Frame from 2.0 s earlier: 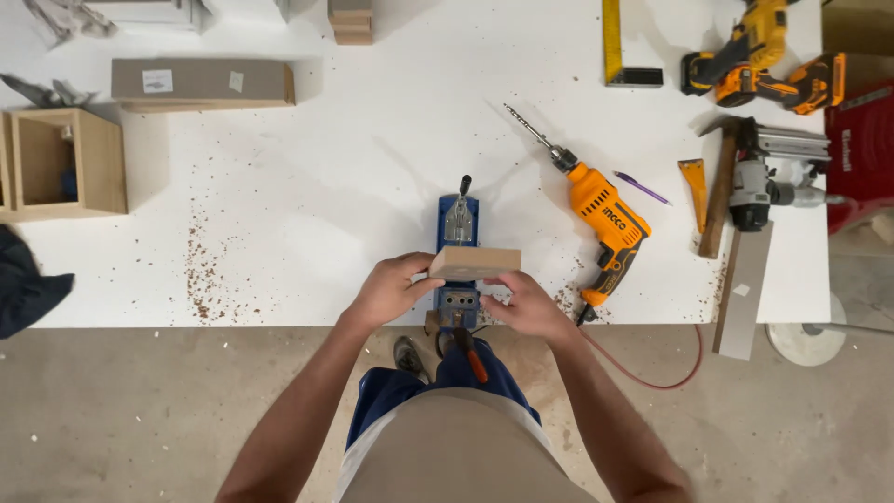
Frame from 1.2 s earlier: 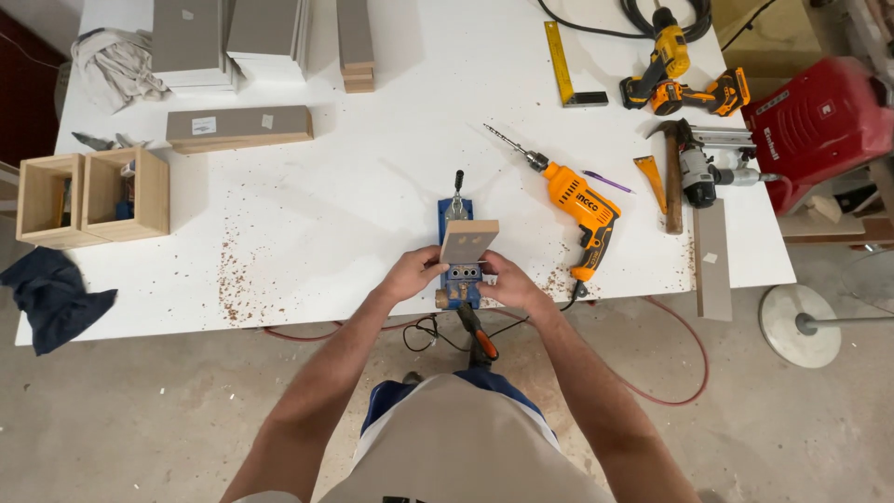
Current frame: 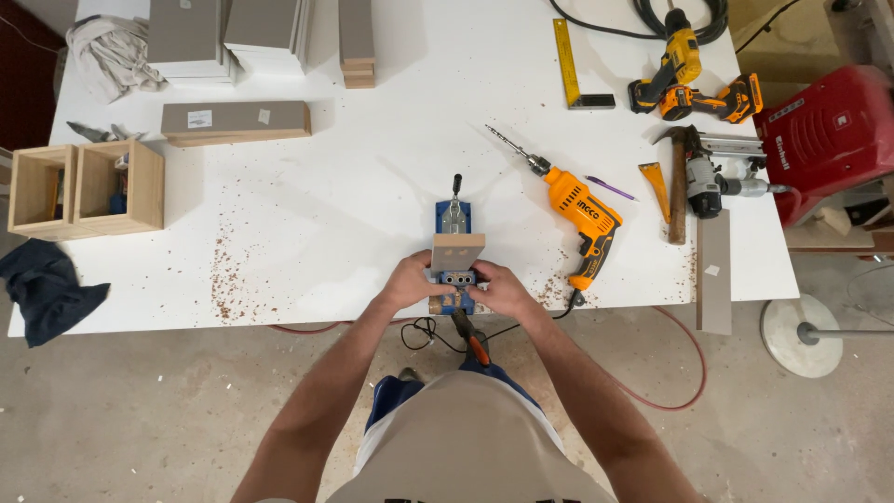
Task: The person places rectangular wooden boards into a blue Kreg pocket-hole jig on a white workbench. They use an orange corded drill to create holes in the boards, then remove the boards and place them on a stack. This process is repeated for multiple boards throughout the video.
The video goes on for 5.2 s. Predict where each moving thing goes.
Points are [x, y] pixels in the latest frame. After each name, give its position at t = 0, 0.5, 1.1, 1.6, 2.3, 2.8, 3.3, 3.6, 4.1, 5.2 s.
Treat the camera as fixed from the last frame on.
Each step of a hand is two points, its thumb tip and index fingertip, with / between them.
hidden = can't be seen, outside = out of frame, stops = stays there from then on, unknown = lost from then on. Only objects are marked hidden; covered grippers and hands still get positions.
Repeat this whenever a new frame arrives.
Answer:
grey laminated wooden board: [457, 251] [457, 253] [458, 254] [456, 256] [452, 261] [439, 268] [439, 269] [452, 258] [470, 256] [485, 255]
orange corded drill: [581, 207] [581, 207] [581, 207] [581, 207] [581, 207] [581, 209] [577, 206] [638, 241] [638, 438] [522, 353]
black-handled clamp lever of the blue jig: [457, 183] [457, 183] [457, 183] [457, 189] [452, 211] [457, 225] stops
left hand: [456, 292]/[447, 263] [456, 290]/[447, 261] [456, 288]/[448, 258] [454, 293]/[447, 263] [456, 292]/[449, 259] [454, 296]/[443, 268] [454, 297]/[443, 270] [460, 309]/[442, 262] [457, 320]/[445, 268] [460, 322]/[449, 272]
right hand: [465, 287]/[464, 262] [468, 287]/[466, 269] [465, 288]/[467, 273] [461, 168]/[452, 173] [433, 235]/[429, 231] [601, 235]/[603, 248] [586, 231]/[573, 232] [643, 289]/[641, 287] outside [548, 423]/[575, 371]

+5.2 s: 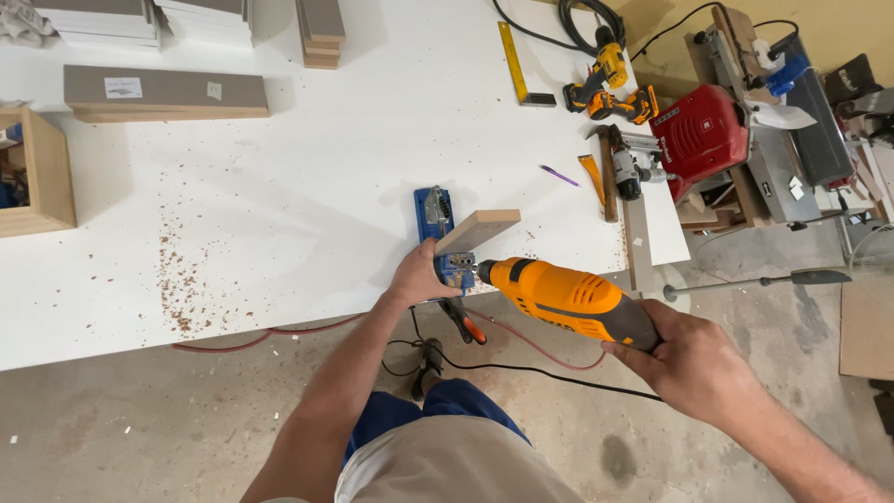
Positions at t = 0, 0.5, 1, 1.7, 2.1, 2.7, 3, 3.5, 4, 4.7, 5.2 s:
grey laminated wooden board: [475, 231] [476, 231] [478, 238] [479, 242] [476, 231] [472, 230] [465, 227] [443, 234] [443, 234] [446, 237] [389, 224]
orange corded drill: [566, 300] [549, 293] [533, 293] [518, 290] [525, 284] [679, 329] [630, 265] [546, 198] [545, 187] stops
left hand: [461, 294]/[441, 248] [461, 294]/[442, 248] [461, 294]/[440, 250] [460, 296]/[440, 251] [463, 294]/[440, 250] [464, 289]/[442, 246] [467, 287]/[442, 242] [447, 289]/[401, 271] [396, 352]/[366, 347] [460, 245]/[446, 233] [406, 236]/[391, 229]
right hand: [614, 349]/[621, 306] [588, 337]/[600, 303] [573, 336]/[587, 310] [565, 336]/[575, 305] [569, 327]/[577, 301] [726, 375]/[732, 358] [646, 305]/[632, 295] [558, 223]/[546, 222] [562, 208]/[546, 221] [416, 216]/[422, 202] [453, 153]/[449, 134]

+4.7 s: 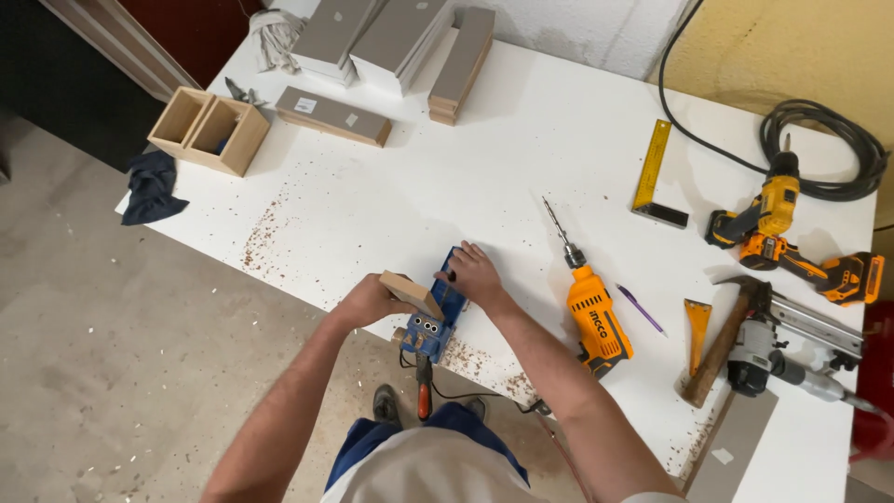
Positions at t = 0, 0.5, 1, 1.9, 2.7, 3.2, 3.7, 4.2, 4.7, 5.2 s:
grey laminated wooden board: [412, 295] [353, 255] [205, 315] [450, 56] [497, 89] [488, 99] stops
grey laminated wooden board: [331, 113] [331, 113] [331, 113] [331, 113] [331, 113] [329, 112] [276, 173] [262, 250] [258, 256] [265, 284]
left hand: [417, 308]/[416, 292] [358, 272]/[355, 260] [219, 312]/[234, 308] [250, 311]/[238, 324] [272, 268]/[269, 275] [266, 260]/[261, 268] [223, 219]/[241, 211] [265, 252]/[269, 239] [258, 270]/[261, 249] [259, 305]/[265, 290]
right hand: [438, 270]/[452, 262] [473, 227]/[491, 210] [235, 291]/[205, 296] [428, 98]/[457, 84] [488, 112]/[499, 109] [341, 140]/[358, 108] [300, 190]/[276, 198] [308, 381]/[304, 378] [449, 356]/[451, 382] [474, 337]/[470, 347]

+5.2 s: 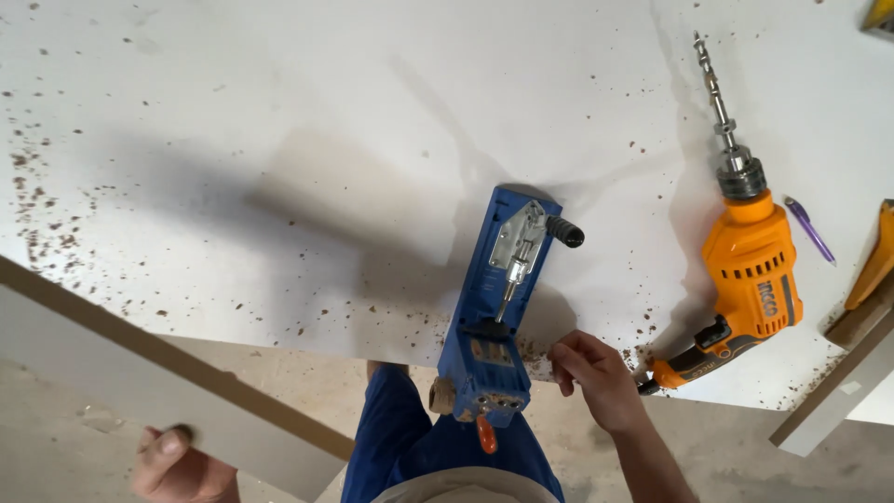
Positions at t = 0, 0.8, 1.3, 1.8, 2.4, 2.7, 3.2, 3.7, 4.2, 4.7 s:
grey laminated wooden board: [161, 391] [169, 397] [144, 437] [237, 398] [548, 394] [530, 376] [517, 346] [516, 343] [517, 351] [519, 358]
left hand: [177, 440]/[170, 409] [176, 435]/[167, 413] [176, 478]/[148, 441] [352, 410]/[375, 390] [488, 399]/[530, 367] [480, 372]/[513, 340] [476, 383]/[493, 315] [478, 387]/[490, 325] [487, 393]/[493, 319] [492, 409]/[491, 327]
right hand: [556, 349]/[553, 367] [522, 347]/[546, 362] [424, 300]/[436, 317] [517, 344]/[520, 353] [533, 409]/[538, 370] [515, 407]/[525, 359] [503, 382]/[525, 331] [503, 374]/[519, 327] [505, 380]/[521, 334] [506, 381]/[522, 329]

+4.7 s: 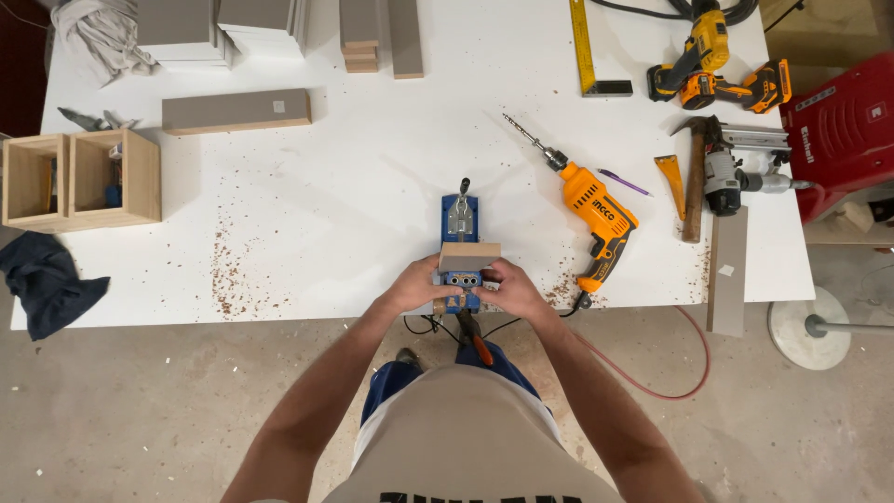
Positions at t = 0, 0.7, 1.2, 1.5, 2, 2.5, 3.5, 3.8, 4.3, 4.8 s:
grey laminated wooden board: [468, 256] [468, 261] [464, 262] [457, 269] [459, 264] [474, 259] [489, 258] [489, 258] [493, 260] [494, 270]
orange corded drill: [598, 205] [598, 205] [598, 205] [595, 206] [600, 206] [646, 401] [537, 373] [523, 364] [510, 354] [513, 355]
black-handled clamp lever of the blue jig: [464, 186] [456, 211] [462, 221] stops
left hand: [464, 292]/[454, 256] [463, 293]/[458, 257] [462, 295]/[455, 261] [462, 294]/[457, 264] [463, 297]/[455, 266] [459, 319]/[451, 261] stops
right hand: [474, 290]/[476, 260] [438, 204]/[445, 217] [490, 213]/[508, 191] [617, 236]/[601, 255] [603, 239]/[590, 243] [662, 479]/[684, 481] [556, 449]/[576, 419] [540, 439]/[563, 404] [521, 415]/[545, 393] [542, 424]/[558, 385]

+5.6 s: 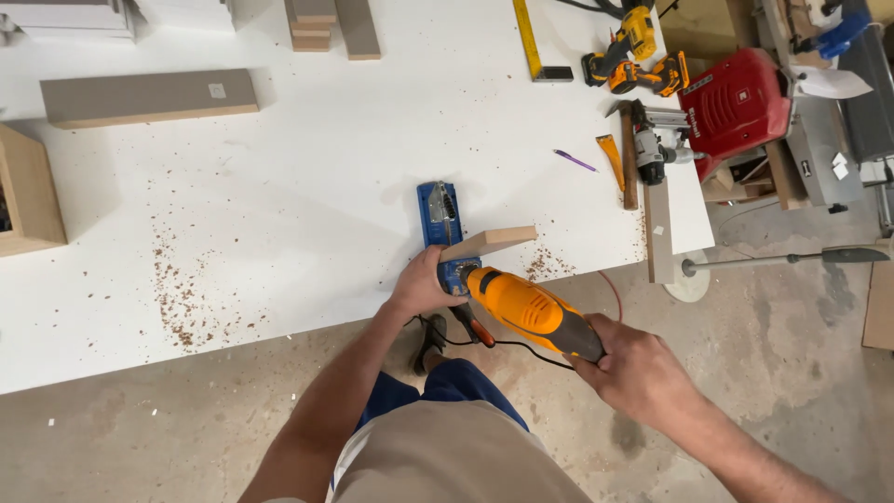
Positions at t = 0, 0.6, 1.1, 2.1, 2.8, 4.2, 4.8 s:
grey laminated wooden board: [486, 243] [485, 237] [485, 237] [488, 239] [489, 250] [478, 232] [438, 242]
orange corded drill: [531, 310] [611, 345] [607, 333] [572, 318] [553, 317] [684, 292] [550, 182]
left hand: [467, 301]/[449, 251] [469, 301]/[448, 252] [469, 302]/[449, 254] [467, 301]/[449, 252] [469, 298]/[451, 252] [471, 295]/[450, 246] [464, 297]/[422, 252]
right hand: [580, 361]/[582, 338] [677, 412]/[674, 370] [664, 392]/[661, 360] [621, 370]/[626, 340] [605, 369]/[609, 338] [702, 342]/[691, 330] [565, 211]/[554, 210]

